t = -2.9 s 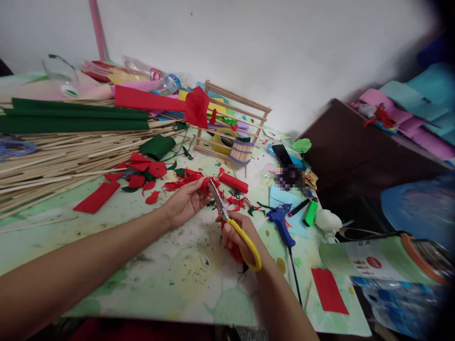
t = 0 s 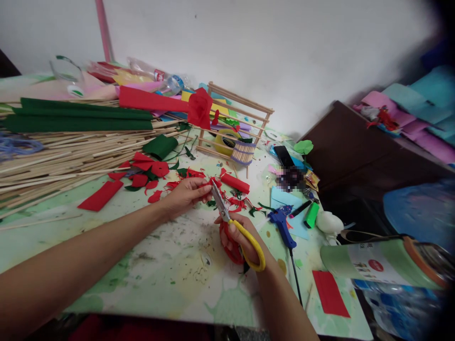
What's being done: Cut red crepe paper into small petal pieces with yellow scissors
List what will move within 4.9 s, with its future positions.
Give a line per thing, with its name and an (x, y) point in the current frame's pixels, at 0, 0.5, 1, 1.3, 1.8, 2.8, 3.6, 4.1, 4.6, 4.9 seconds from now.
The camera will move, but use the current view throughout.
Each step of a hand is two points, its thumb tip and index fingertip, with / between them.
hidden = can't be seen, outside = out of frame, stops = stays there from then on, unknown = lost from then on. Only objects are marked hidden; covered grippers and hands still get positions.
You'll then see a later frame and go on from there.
yellow and red handled scissors: (235, 229) (233, 229) (230, 220) (217, 206) (217, 217) stops
small red crepe paper piece: (210, 186) (206, 187) (209, 183) (204, 178) (204, 181) (202, 178) (204, 175) (200, 178) (210, 197) (210, 206)
dark smartphone with lit screen: (290, 180) (290, 180) (290, 180) (290, 180) hidden hidden hidden hidden (279, 165) (279, 165)
left hand: (213, 188)/(214, 193) (211, 192)/(208, 201) (210, 184)/(210, 190) (206, 177)/(206, 180) (207, 180)/(208, 182) (207, 179)/(208, 181) (207, 175)/(207, 182) (203, 174)/(208, 178) (212, 197)/(211, 196) (215, 202)/(211, 201)
right hand: (229, 225)/(217, 223) (227, 224)/(213, 228) (217, 217)/(223, 207) (217, 214)/(221, 204) (278, 164)/(302, 169) unknown

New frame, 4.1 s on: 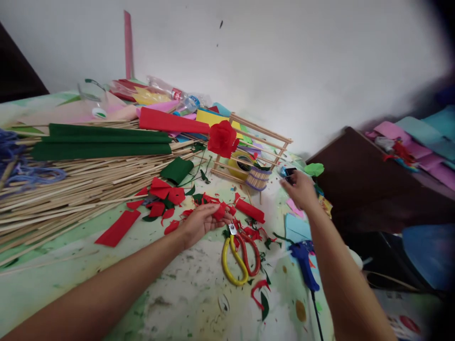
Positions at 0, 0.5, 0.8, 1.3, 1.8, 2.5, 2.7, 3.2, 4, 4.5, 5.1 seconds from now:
yellow and red handled scissors: (237, 248) (237, 248) (237, 248) (237, 248) (237, 248) (235, 249) (234, 243) (247, 250) (235, 261) stops
small red crepe paper piece: (220, 211) (230, 234) (230, 245) (229, 241) (230, 236) (220, 225) (218, 223) (217, 222) (213, 215) stops
left hand: (222, 207)/(228, 211) (233, 236)/(230, 233) (236, 242)/(231, 239) (234, 238)/(231, 237) (226, 232)/(225, 230) (225, 232)/(219, 226) (221, 228)/(217, 224) (217, 223)/(218, 220) (217, 223)/(215, 217) (221, 226)/(217, 217) (222, 227)/(221, 216)
right hand: (281, 184)/(289, 175) (232, 232)/(233, 233) (235, 235)/(231, 236) (234, 239)/(234, 236) (242, 235)/(241, 235) (239, 253)/(241, 246) (243, 267)/(242, 244) (251, 259)/(260, 237) (229, 266)/(240, 235) (225, 265)/(236, 235) (227, 266)/(235, 236)

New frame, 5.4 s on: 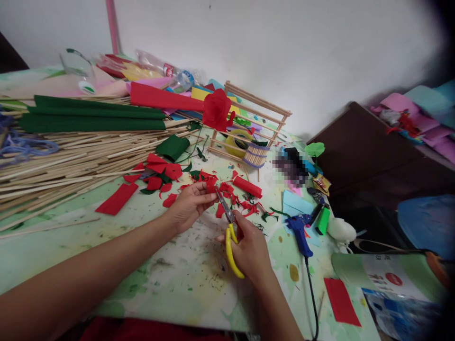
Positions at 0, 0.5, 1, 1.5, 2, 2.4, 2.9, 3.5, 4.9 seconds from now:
yellow and red handled scissors: (231, 229) (231, 230) (231, 229) (231, 229) (232, 230) (234, 228) (232, 231) (232, 231) (246, 225)
small red crepe paper piece: (211, 188) (211, 188) (211, 188) (211, 193) (212, 192) (211, 192) (214, 200) (215, 199) (230, 223)
left hand: (218, 195)/(216, 187) (217, 190)/(216, 186) (217, 189)/(216, 188) (218, 193)/(217, 191) (217, 192)/(217, 190) (216, 189)/(215, 192) (220, 197)/(220, 199) (219, 194)/(219, 198) (233, 219)/(228, 216)
right hand: (225, 234)/(230, 211) (226, 234)/(229, 212) (226, 234)/(228, 215) (226, 234)/(231, 213) (227, 234)/(228, 217) (227, 232)/(233, 211) (223, 235)/(232, 210) (226, 234)/(231, 211) (232, 226)/(241, 210)

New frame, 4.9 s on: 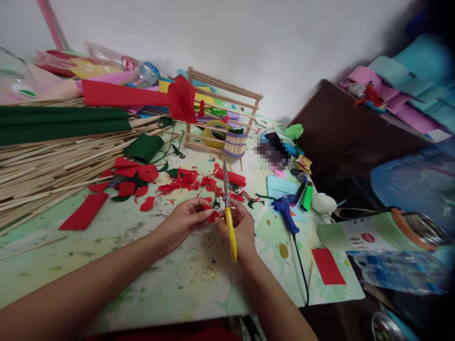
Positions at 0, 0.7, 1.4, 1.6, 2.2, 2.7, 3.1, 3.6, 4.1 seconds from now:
yellow and red handled scissors: (228, 214) (235, 212) (231, 215) (229, 216) (221, 217) (219, 221) stops
small red crepe paper piece: (213, 215) (211, 210) (216, 220) (215, 218) (196, 192) (187, 182) stops
left hand: (214, 211)/(209, 209) (213, 212)/(208, 207) (218, 220)/(216, 216) (219, 221)/(216, 219) (201, 198)/(195, 191) (192, 185)/(187, 182) (192, 188)/(187, 184) (193, 188)/(188, 184) (196, 191)/(193, 181)
right hand: (214, 218)/(223, 200) (222, 214)/(230, 199) (218, 216)/(227, 197) (219, 217)/(225, 198) (215, 222)/(222, 202) (212, 224)/(221, 202) stops

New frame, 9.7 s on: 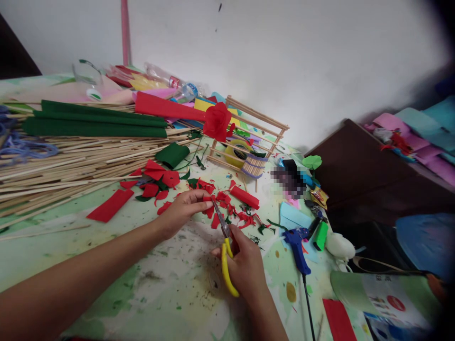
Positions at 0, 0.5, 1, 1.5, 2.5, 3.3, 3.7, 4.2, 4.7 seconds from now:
right hand: (221, 247)/(223, 231) (220, 248)/(222, 234) (221, 248)/(223, 236) (221, 248)/(225, 228) (220, 247)/(223, 237) (217, 248)/(223, 243) (216, 247)/(222, 239) (216, 246)/(224, 242) (214, 249)/(222, 236)

